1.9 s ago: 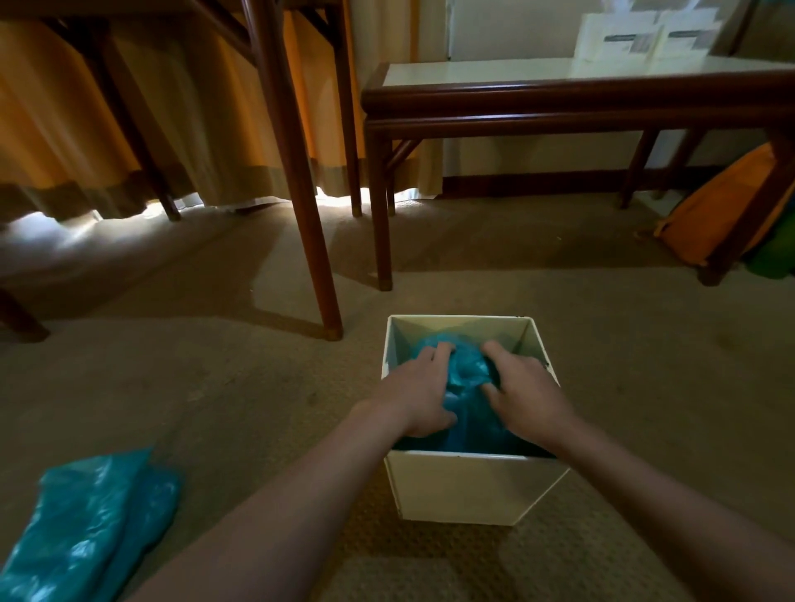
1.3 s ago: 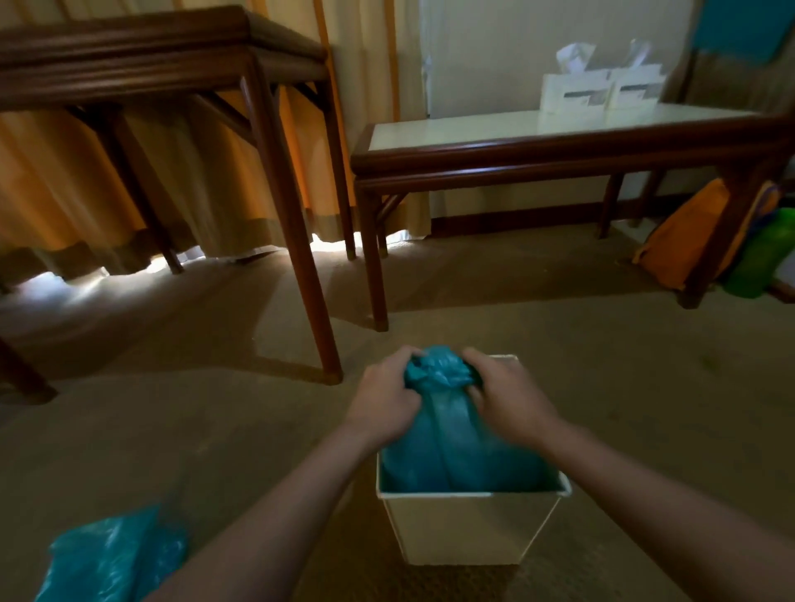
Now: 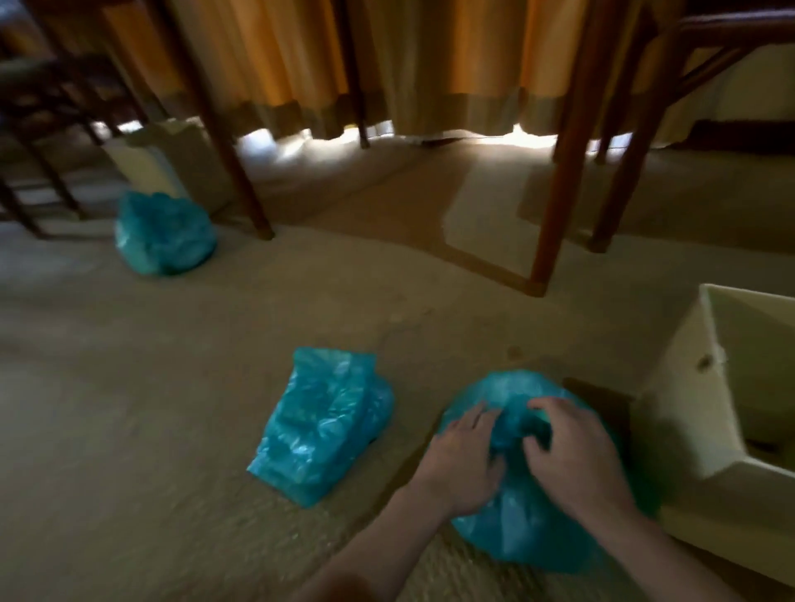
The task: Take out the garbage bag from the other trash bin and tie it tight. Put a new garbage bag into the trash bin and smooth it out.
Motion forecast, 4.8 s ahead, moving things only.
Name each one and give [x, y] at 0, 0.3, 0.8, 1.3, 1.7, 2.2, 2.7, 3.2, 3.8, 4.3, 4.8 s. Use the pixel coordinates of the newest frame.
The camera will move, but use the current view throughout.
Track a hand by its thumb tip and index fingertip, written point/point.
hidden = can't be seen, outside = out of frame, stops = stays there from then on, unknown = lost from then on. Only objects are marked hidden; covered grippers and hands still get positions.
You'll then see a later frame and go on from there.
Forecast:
tied full teal garbage bag: [528, 484] [535, 460] stops
empty teal garbage bag: [313, 422] [313, 422] [327, 398] [352, 320] outside outside outside outside outside outside outside
left hand: [499, 452]/[493, 402] [379, 411]/[355, 359] [310, 460]/[308, 429] [353, 359]/[250, 308] outside unknown
right hand: [526, 440]/[529, 407] [400, 417]/[392, 384] [329, 453]/[306, 417] [376, 334]/[373, 306] outside outside outside outside outside outside outside

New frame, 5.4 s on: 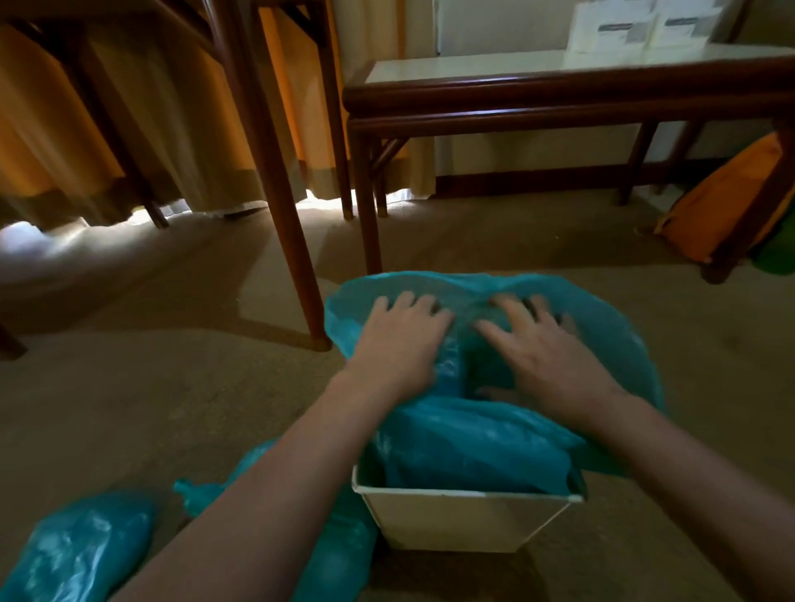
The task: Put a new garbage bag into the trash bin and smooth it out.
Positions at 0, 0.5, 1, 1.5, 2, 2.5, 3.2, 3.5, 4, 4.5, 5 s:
empty teal garbage bag: [478, 403] [461, 406] [460, 407] [459, 443] [452, 449] [456, 450] [464, 442] [463, 453] [467, 448] [460, 447] [458, 445]
left hand: [438, 362]/[449, 315] [396, 388]/[398, 392] [430, 462]/[438, 421] [326, 568]/[346, 545] [446, 516]/[434, 502] [390, 438]/[392, 431] [393, 355]/[401, 332] [389, 405]/[370, 334] [463, 453]/[463, 402] [420, 469]/[428, 415] [428, 443]/[441, 411]
right hand: [476, 395]/[470, 324] [489, 335]/[497, 350] [527, 457]/[518, 416] [546, 599]/[568, 581] [479, 517]/[480, 496] [536, 429]/[520, 424] [497, 341]/[478, 326] [524, 393]/[513, 334] [471, 456]/[462, 424] [486, 463]/[477, 431] [479, 450]/[463, 412]

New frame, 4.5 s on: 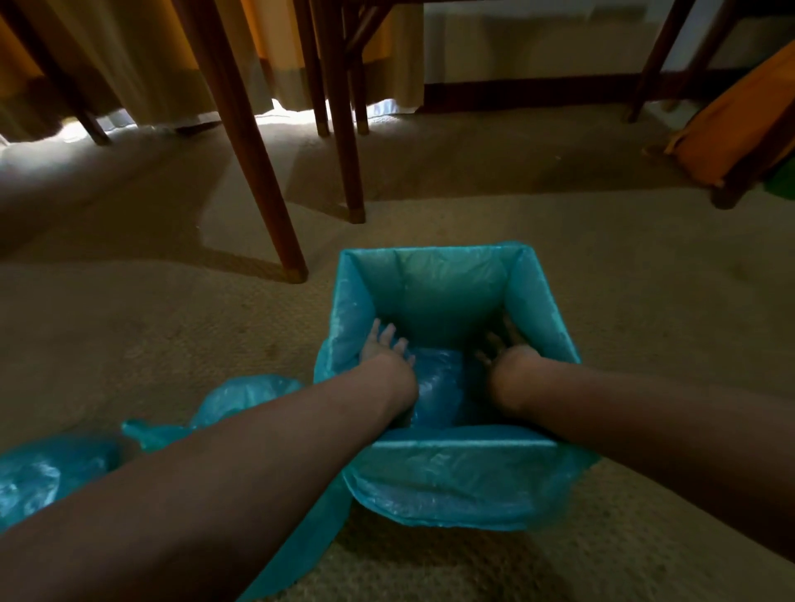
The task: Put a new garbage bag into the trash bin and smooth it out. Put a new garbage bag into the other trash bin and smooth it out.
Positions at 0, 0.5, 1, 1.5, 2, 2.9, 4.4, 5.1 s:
cream square trash bin: [453, 403] [453, 403] [453, 403] [453, 403] [453, 403] [417, 243] [355, 224] [355, 224]
empty teal garbage bag: [450, 382] [447, 380] [453, 387] [456, 384] [454, 383] [419, 221] [344, 193] [344, 193]
left hand: [404, 406]/[413, 350] [413, 379]/[428, 345] [453, 358]/[453, 315] [463, 391]/[439, 366] [406, 362]/[353, 271] [396, 193]/[368, 167] unknown
right hand: [477, 398]/[468, 366] [470, 385]/[452, 346] [455, 369]/[437, 322] [458, 396]/[450, 371] [521, 354]/[537, 271] [447, 200]/[476, 158] unknown

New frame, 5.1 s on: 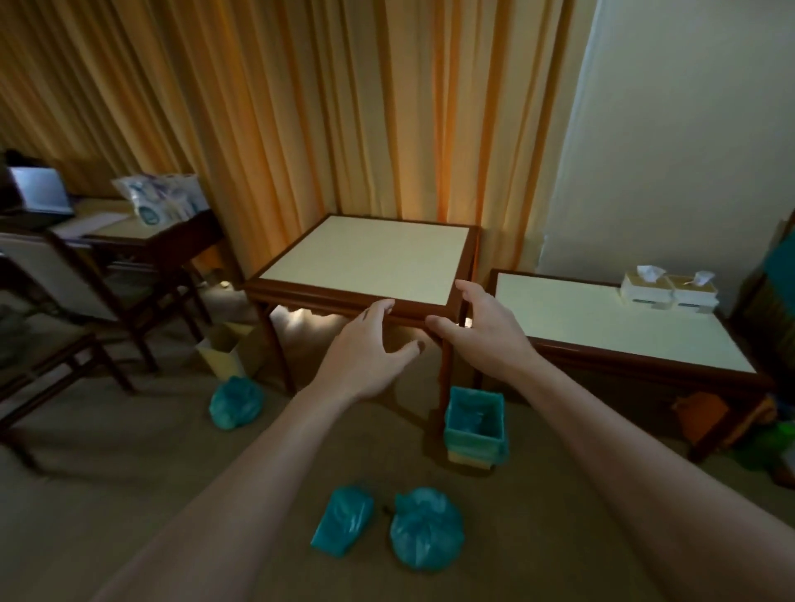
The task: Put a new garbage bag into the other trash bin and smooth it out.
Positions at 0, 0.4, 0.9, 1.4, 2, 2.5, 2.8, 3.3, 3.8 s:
empty teal garbage bag: [343, 519] [343, 519] [343, 519] [343, 519] [343, 519] [343, 518] [327, 494] [269, 328] [161, 268]
left hand: [421, 336]/[394, 294] [230, 399]/[218, 356] [211, 383]/[205, 355] [280, 393]/[283, 371] [321, 490]/[322, 470] [332, 508]/[330, 512] [331, 480]/[333, 485] [243, 321]/[248, 329] [145, 252]/[155, 255]
right hand: [428, 315]/[457, 275] [241, 383]/[282, 349] [234, 400]/[270, 379] [282, 404]/[311, 389] [322, 502]/[341, 483] [326, 511]/[346, 498] [316, 481]/[338, 475] [261, 321]/[261, 318] [143, 251]/[186, 247]

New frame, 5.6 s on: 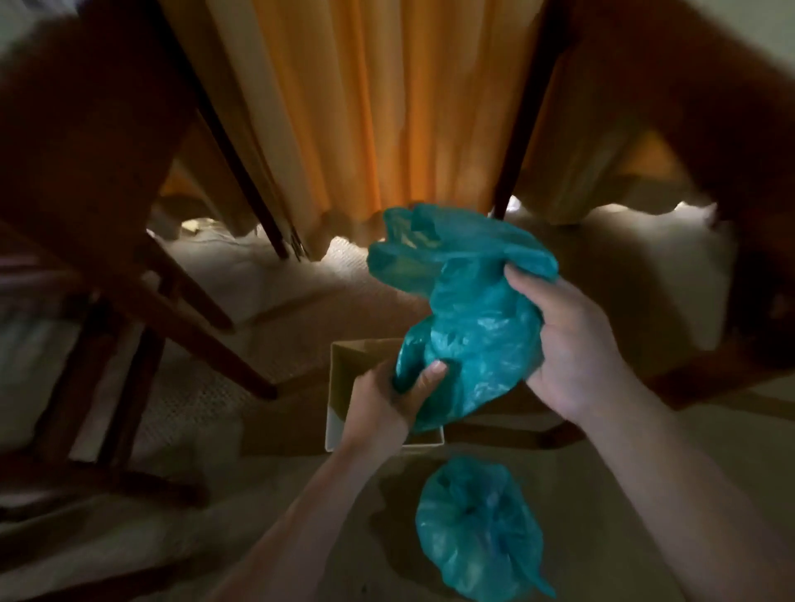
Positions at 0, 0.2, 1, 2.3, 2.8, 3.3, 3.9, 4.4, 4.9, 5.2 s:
empty teal garbage bag: [470, 310] [427, 373] [386, 367] [397, 404] [382, 433] [382, 409] [377, 406] [385, 394] [385, 413] [380, 426]
left hand: [441, 366]/[431, 377] [396, 383]/[389, 387] [394, 390]/[388, 386] [338, 375]/[339, 380] [364, 384]/[371, 383] [319, 375]/[320, 351] [356, 378]/[357, 345] [357, 361]/[350, 332] [346, 377]/[336, 352] [363, 476]/[353, 456]
right hand: [506, 270]/[484, 254] [446, 336]/[430, 337] [411, 355]/[403, 360] [461, 380]/[465, 375] [394, 396]/[376, 372] [426, 386]/[436, 344] [423, 364]/[424, 343] [401, 357]/[408, 331] [418, 368]/[427, 353] [425, 466]/[425, 440]

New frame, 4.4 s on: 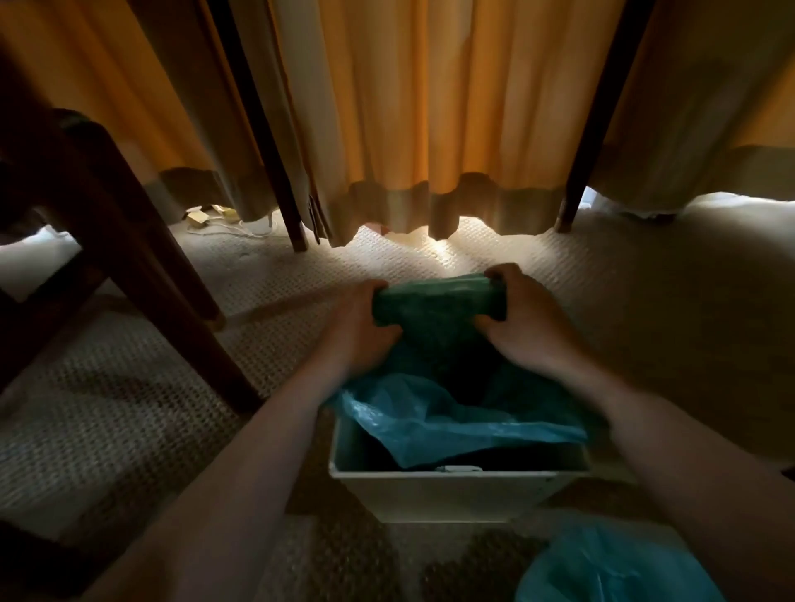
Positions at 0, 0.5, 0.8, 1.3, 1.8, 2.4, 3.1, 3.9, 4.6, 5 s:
empty teal garbage bag: [447, 379] [455, 400] [454, 410] [443, 418] [435, 424] [450, 433] [447, 434] [446, 438] [440, 430] [450, 438]
left hand: [395, 326]/[385, 280] [377, 338]/[362, 296] [412, 541]/[387, 488] [364, 552]/[352, 534] [439, 503]/[456, 470] [367, 388]/[351, 357] [431, 319]/[410, 266] [380, 372]/[372, 302] [447, 485]/[435, 457] [409, 494]/[391, 453]
right hand: [474, 320]/[484, 279] [516, 323]/[528, 302] [560, 529]/[556, 460] [574, 537]/[594, 548] [491, 489]/[480, 475] [534, 396]/[535, 332] [468, 318]/[478, 261] [519, 357]/[508, 282] [488, 479]/[492, 460] [532, 473]/[527, 448]

